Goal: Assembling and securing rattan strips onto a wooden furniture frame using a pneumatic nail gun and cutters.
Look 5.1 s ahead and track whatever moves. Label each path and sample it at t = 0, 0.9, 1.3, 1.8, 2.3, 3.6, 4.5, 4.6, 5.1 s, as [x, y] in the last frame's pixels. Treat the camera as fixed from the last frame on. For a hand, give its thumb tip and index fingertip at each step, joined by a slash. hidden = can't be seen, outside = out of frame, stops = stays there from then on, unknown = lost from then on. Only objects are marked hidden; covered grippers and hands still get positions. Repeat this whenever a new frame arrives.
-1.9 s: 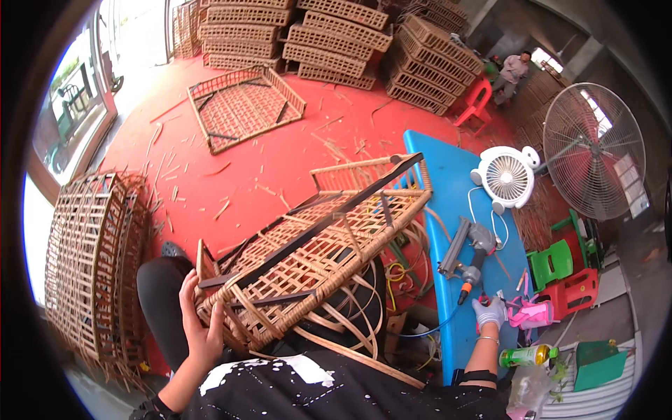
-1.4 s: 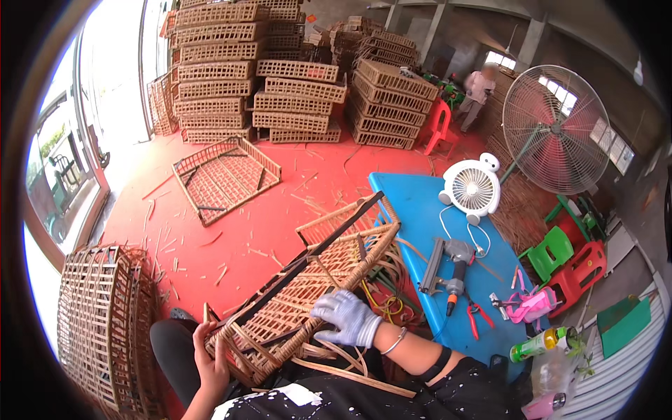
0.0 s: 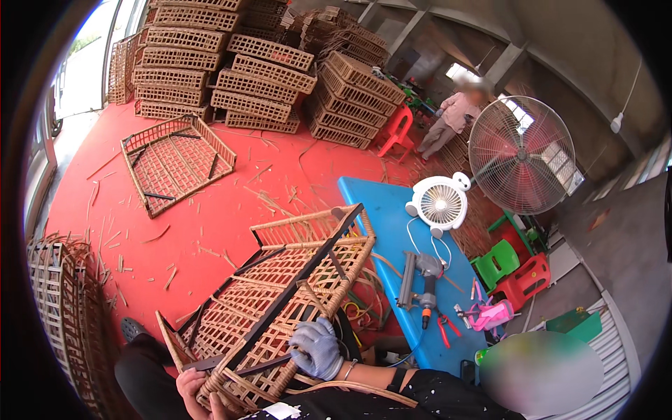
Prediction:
left hand: [213, 392]/[203, 383] [214, 393]/[202, 382] [212, 393]/[200, 382] [215, 393]/[203, 382] [216, 393]/[204, 382] [169, 381]/[153, 369] [181, 362]/[168, 349] [181, 364]/[167, 351] [182, 373]/[167, 360]

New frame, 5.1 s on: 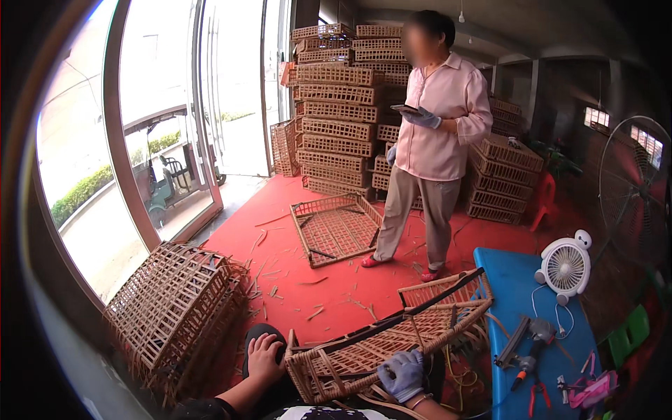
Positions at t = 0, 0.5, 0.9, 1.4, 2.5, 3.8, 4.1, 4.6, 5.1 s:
left hand: [286, 358]/[280, 345] [161, 258]/[147, 243] [176, 267]/[170, 260] [282, 352]/[276, 339] [279, 357]/[274, 341] [276, 354]/[271, 342] stops

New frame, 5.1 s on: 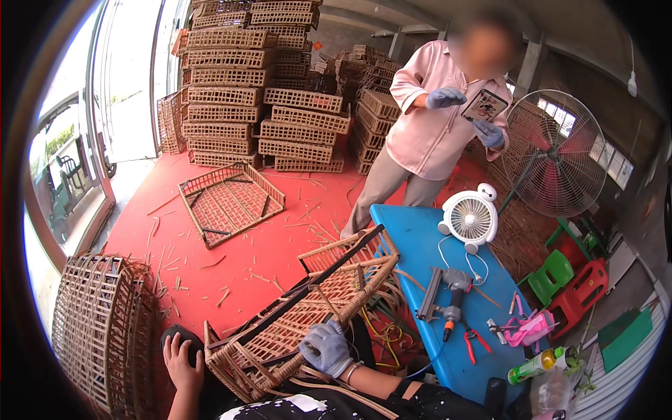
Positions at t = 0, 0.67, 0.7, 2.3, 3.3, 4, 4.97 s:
woven rattan frame with dark bars and loose strips: [304, 313] [302, 315] [301, 313] [299, 316] [298, 325] [303, 318] [303, 318]
left hand: [197, 357]/[188, 346] [196, 355]/[187, 344] [196, 356]/[187, 345] [193, 355]/[185, 344] [195, 355]/[184, 341] [204, 348]/[195, 326] [170, 316]/[204, 310]
right hand: [302, 346]/[306, 344] [304, 345]/[307, 342] [303, 346]/[307, 343] [303, 346]/[307, 343] [309, 343]/[311, 337] [408, 265]/[377, 266] [353, 281]/[319, 292]

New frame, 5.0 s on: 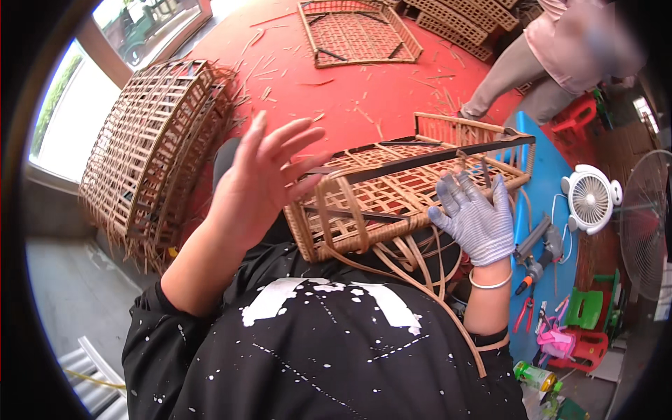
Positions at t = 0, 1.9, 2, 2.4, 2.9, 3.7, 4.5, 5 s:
right hand: [500, 180]/[464, 170] [575, 363]/[624, 260] [580, 362]/[642, 249] unknown

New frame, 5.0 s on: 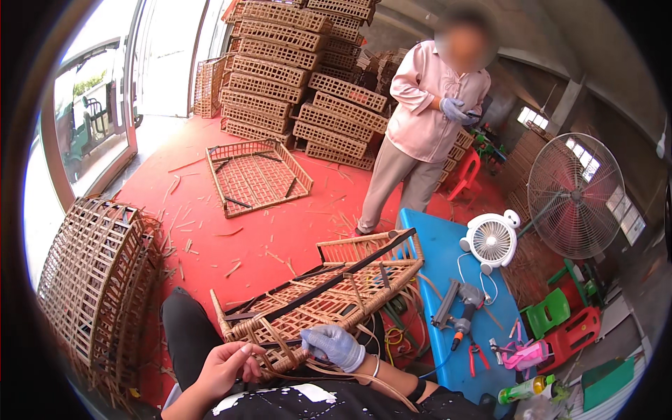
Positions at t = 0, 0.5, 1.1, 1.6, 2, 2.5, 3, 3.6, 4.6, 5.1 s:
woven rattan frame with dark bars and loose strips: [323, 297] [323, 297] [323, 297] [319, 305] [320, 303] [319, 308] [317, 301] [318, 298] [315, 308] [315, 308]
left hand: [246, 347]/[262, 354] [245, 344]/[263, 353] [231, 334]/[243, 328] [232, 330]/[244, 328] [228, 331]/[245, 343] [237, 335]/[255, 346] [229, 335]/[246, 348] [223, 327]/[238, 340] [319, 349]/[324, 326] [328, 357]/[329, 336]
right hand: [303, 330]/[305, 351] [304, 328]/[306, 349] [304, 310]/[288, 295] [359, 266]/[373, 247] [362, 284]/[369, 280] [349, 304]/[359, 294] [341, 306]/[350, 298] [381, 282]/[383, 280] [352, 347]/[345, 319] [351, 356]/[340, 325]

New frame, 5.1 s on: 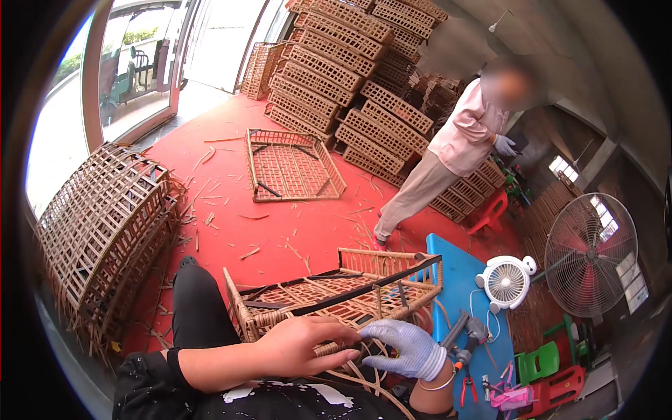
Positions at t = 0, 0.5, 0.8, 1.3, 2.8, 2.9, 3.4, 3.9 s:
woven rattan frame with dark bars and loose strips: [336, 299] [336, 299] [336, 299] [336, 299] [336, 299] [336, 299] [344, 305] [370, 304]
left hand: [354, 360]/[357, 340] [338, 289]/[346, 242] [331, 254]/[346, 203] [307, 191]/[315, 142] [290, 239]/[290, 203] [286, 261]/[282, 233] [264, 316]/[264, 293] [269, 314]/[268, 288]
right hand: [368, 363]/[364, 332] [392, 297]/[417, 257] [350, 263]/[367, 216] [369, 203]/[394, 167] [381, 237]/[410, 215] [374, 254]/[394, 231] [347, 285]/[356, 283] [569, 271]/[564, 266]

